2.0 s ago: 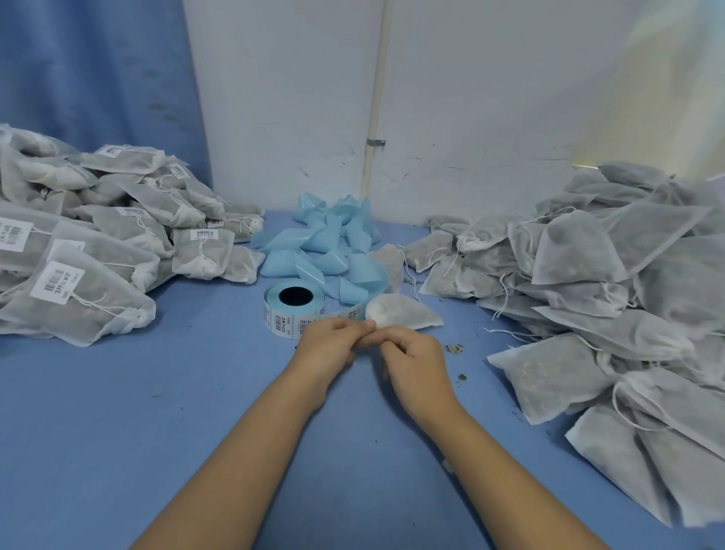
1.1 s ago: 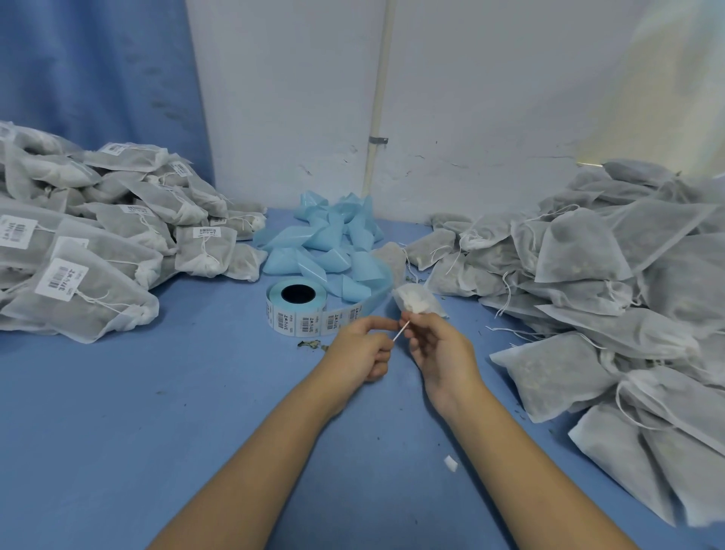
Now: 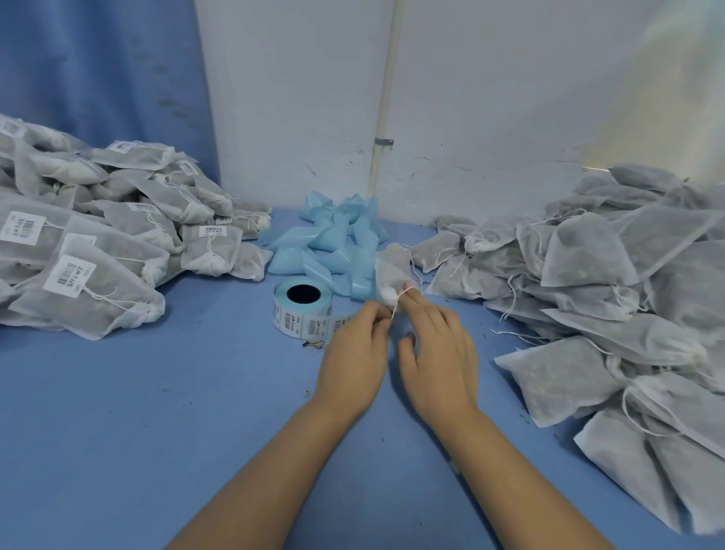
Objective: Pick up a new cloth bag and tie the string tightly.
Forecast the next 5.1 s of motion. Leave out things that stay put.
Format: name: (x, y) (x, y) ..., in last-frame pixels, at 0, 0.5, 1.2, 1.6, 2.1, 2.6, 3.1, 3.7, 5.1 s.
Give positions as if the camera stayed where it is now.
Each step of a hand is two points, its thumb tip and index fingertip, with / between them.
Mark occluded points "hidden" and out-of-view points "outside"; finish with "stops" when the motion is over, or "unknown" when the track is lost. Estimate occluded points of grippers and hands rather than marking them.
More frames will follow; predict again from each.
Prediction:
white drawstring cloth bag: (393, 284) (390, 290) (409, 317) (409, 311) (411, 310) (413, 312) (406, 314) (392, 317) (368, 302)
left hand: (385, 318)/(393, 323) (386, 321)/(404, 309) (376, 319)/(385, 326) (385, 319)/(392, 324) (388, 318)/(398, 321) (382, 321)/(391, 326) (373, 318)/(380, 321) (371, 325)/(365, 314) (379, 298)/(327, 261)
right hand: (408, 338)/(398, 301) (407, 334)/(396, 301) (397, 319)/(397, 314) (387, 332)/(389, 336) (399, 322)/(400, 324) (394, 319)/(392, 329) (402, 320)/(402, 329) (401, 327)/(399, 325) (395, 317)/(394, 321)

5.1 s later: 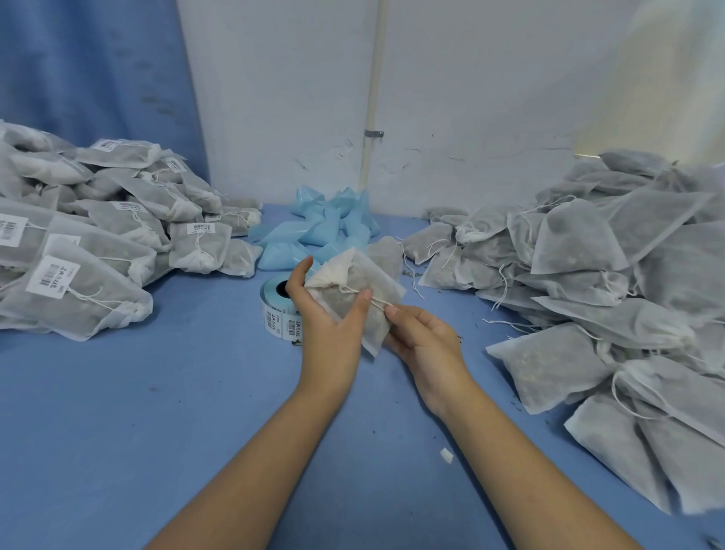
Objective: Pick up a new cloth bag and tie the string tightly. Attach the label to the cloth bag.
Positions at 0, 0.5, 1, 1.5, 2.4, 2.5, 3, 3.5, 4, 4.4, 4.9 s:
white drawstring cloth bag: (357, 295) (348, 337) (361, 349) (355, 345) (363, 351) (363, 351) (358, 339) (359, 309) (341, 294) (342, 292) (359, 306)
white barcode label: hidden hidden hidden hidden (386, 316) (387, 317) (415, 303) (414, 288) (370, 297) (361, 309) (370, 330)
left hand: (367, 290)/(314, 254) (330, 302)/(328, 326) (357, 329)/(377, 336) (347, 331)/(358, 327) (353, 339)/(375, 322) (353, 338)/(375, 321) (345, 324)/(364, 308) (353, 296)/(355, 270) (342, 285)/(334, 266) (336, 279)/(331, 267) (358, 284)/(356, 276)
right hand: (385, 309)/(384, 313) (401, 327)/(397, 313) (385, 318)/(367, 295) (409, 311)/(408, 280) (396, 309)/(393, 307) (398, 307)/(393, 307) (431, 303)/(430, 303) (424, 296)/(420, 294) (373, 311)/(373, 302) (361, 324)/(359, 318) (369, 315)/(388, 289)

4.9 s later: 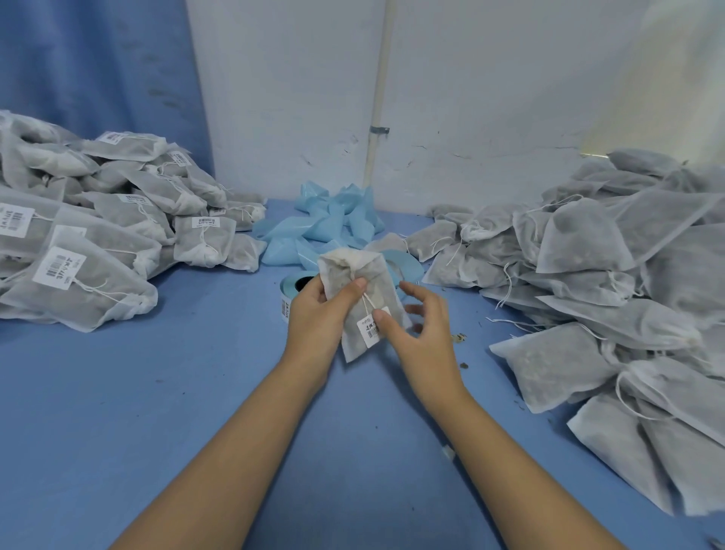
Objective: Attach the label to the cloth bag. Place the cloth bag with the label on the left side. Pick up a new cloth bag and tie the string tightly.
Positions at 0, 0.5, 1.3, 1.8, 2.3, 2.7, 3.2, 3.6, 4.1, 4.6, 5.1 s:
white drawstring cloth bag: (362, 302) (397, 282) (121, 221) stops
white drawstring cloth bag: (582, 238) (582, 238) (582, 238) (582, 238) (580, 234) (453, 225) (381, 272) (450, 271) (436, 282) (417, 283) (420, 287)
white barcode label: (374, 327) (395, 306) (103, 198) stops
left hand: (362, 280)/(360, 272) (394, 310)/(400, 307) (350, 272)/(350, 252) (407, 292)/(427, 288) (403, 302)/(423, 295) (388, 274)/(395, 272) (370, 278)/(368, 291) (367, 281)/(385, 284) (397, 311)/(402, 325) (390, 306)/(402, 291) (393, 326)/(411, 299)
right hand: (373, 311)/(392, 285) (408, 293)/(405, 295) (412, 294)/(407, 297) (485, 277)/(530, 245) (515, 271)/(550, 240) (435, 281)/(432, 243) (424, 314)/(417, 291) (424, 286)/(424, 274) (433, 286)/(419, 292) (397, 299)/(385, 307) (402, 309)/(399, 306)

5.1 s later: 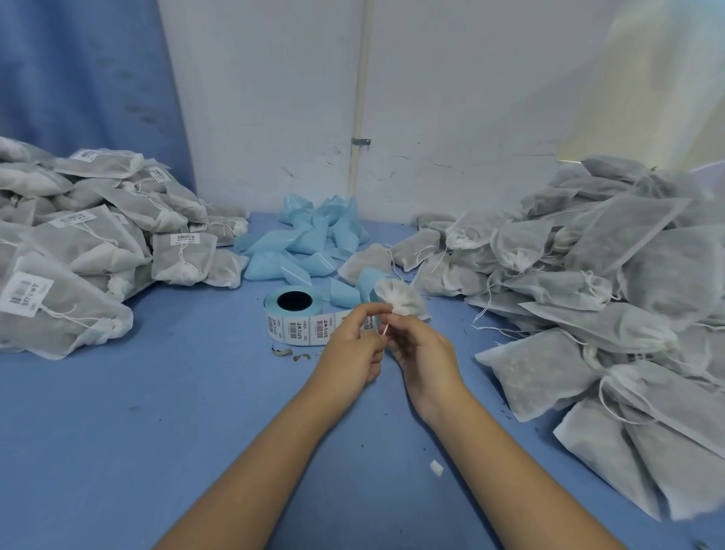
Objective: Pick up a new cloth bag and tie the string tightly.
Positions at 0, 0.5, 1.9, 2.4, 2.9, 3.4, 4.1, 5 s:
white drawstring cloth bag: (402, 299) (407, 295) (385, 285) (397, 296) (398, 300) (397, 296) (399, 299) (389, 319)
left hand: (377, 339)/(394, 311) (363, 324)/(369, 328) (390, 333)/(408, 327) (388, 327)/(392, 337) (376, 320)/(385, 318) (383, 320)/(393, 325) (386, 328)/(397, 333) (371, 333)/(371, 327)
right hand: (386, 321)/(382, 319) (404, 306)/(395, 301) (399, 340)/(388, 299) (402, 315)/(401, 302) (380, 333)/(382, 335) (395, 327)/(392, 329) (400, 322)/(397, 325) (395, 336)/(403, 334)

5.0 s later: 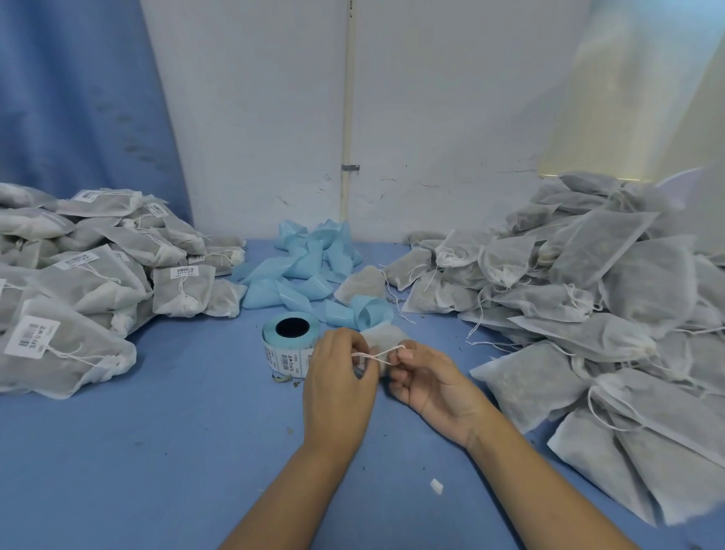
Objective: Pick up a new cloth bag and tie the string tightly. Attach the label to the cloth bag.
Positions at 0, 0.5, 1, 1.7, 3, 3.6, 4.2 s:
white drawstring cloth bag: (383, 342) (376, 339) (379, 337) (358, 336) (338, 396) (341, 391) (338, 353)
white barcode label: hidden hidden hidden hidden hidden (366, 351) (377, 323)
left hand: (368, 356)/(367, 350) (344, 335)/(349, 316) (359, 355)/(343, 306) (354, 328)/(347, 318) (337, 371)/(348, 367) (328, 372)/(348, 357) (326, 333)/(324, 310)
right hand: (390, 358)/(397, 356) (396, 344)/(396, 343) (397, 346)/(396, 346) (372, 360)/(380, 360) (373, 357)/(377, 310) (373, 349)/(373, 343) (383, 336)/(383, 323)

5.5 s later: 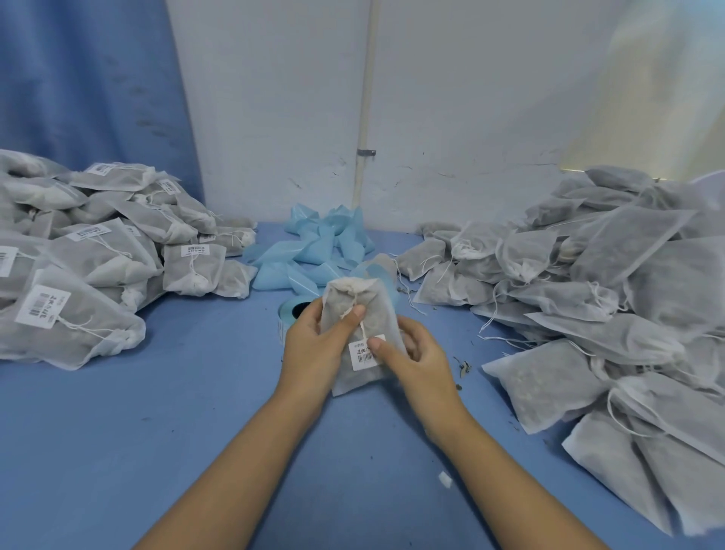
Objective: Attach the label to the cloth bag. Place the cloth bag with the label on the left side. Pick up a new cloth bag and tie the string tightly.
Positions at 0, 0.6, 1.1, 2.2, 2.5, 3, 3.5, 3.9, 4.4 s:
white drawstring cloth bag: (361, 333) (383, 315) (145, 228) stops
white drawstring cloth bag: (568, 301) (568, 301) (568, 301) (562, 291) (456, 294) (402, 308) (404, 324) (411, 316) (413, 313)
white barcode label: (367, 353) (388, 331) hidden (129, 214) stops
left hand: (360, 305)/(356, 298) (381, 328)/(384, 331) (325, 289)/(313, 279) (407, 316)/(429, 310) (391, 317)/(395, 307) (360, 321)/(358, 304) (313, 326)/(303, 308) (292, 332)/(292, 300) (389, 331)/(398, 339)
right hand: (367, 343)/(379, 320) (399, 321)/(385, 321) (406, 320)/(402, 318) (523, 314)/(550, 279) (476, 319)/(458, 293) (413, 326)/(421, 336) (418, 320)/(418, 333) (418, 326)/(415, 329) (417, 328)/(414, 332)

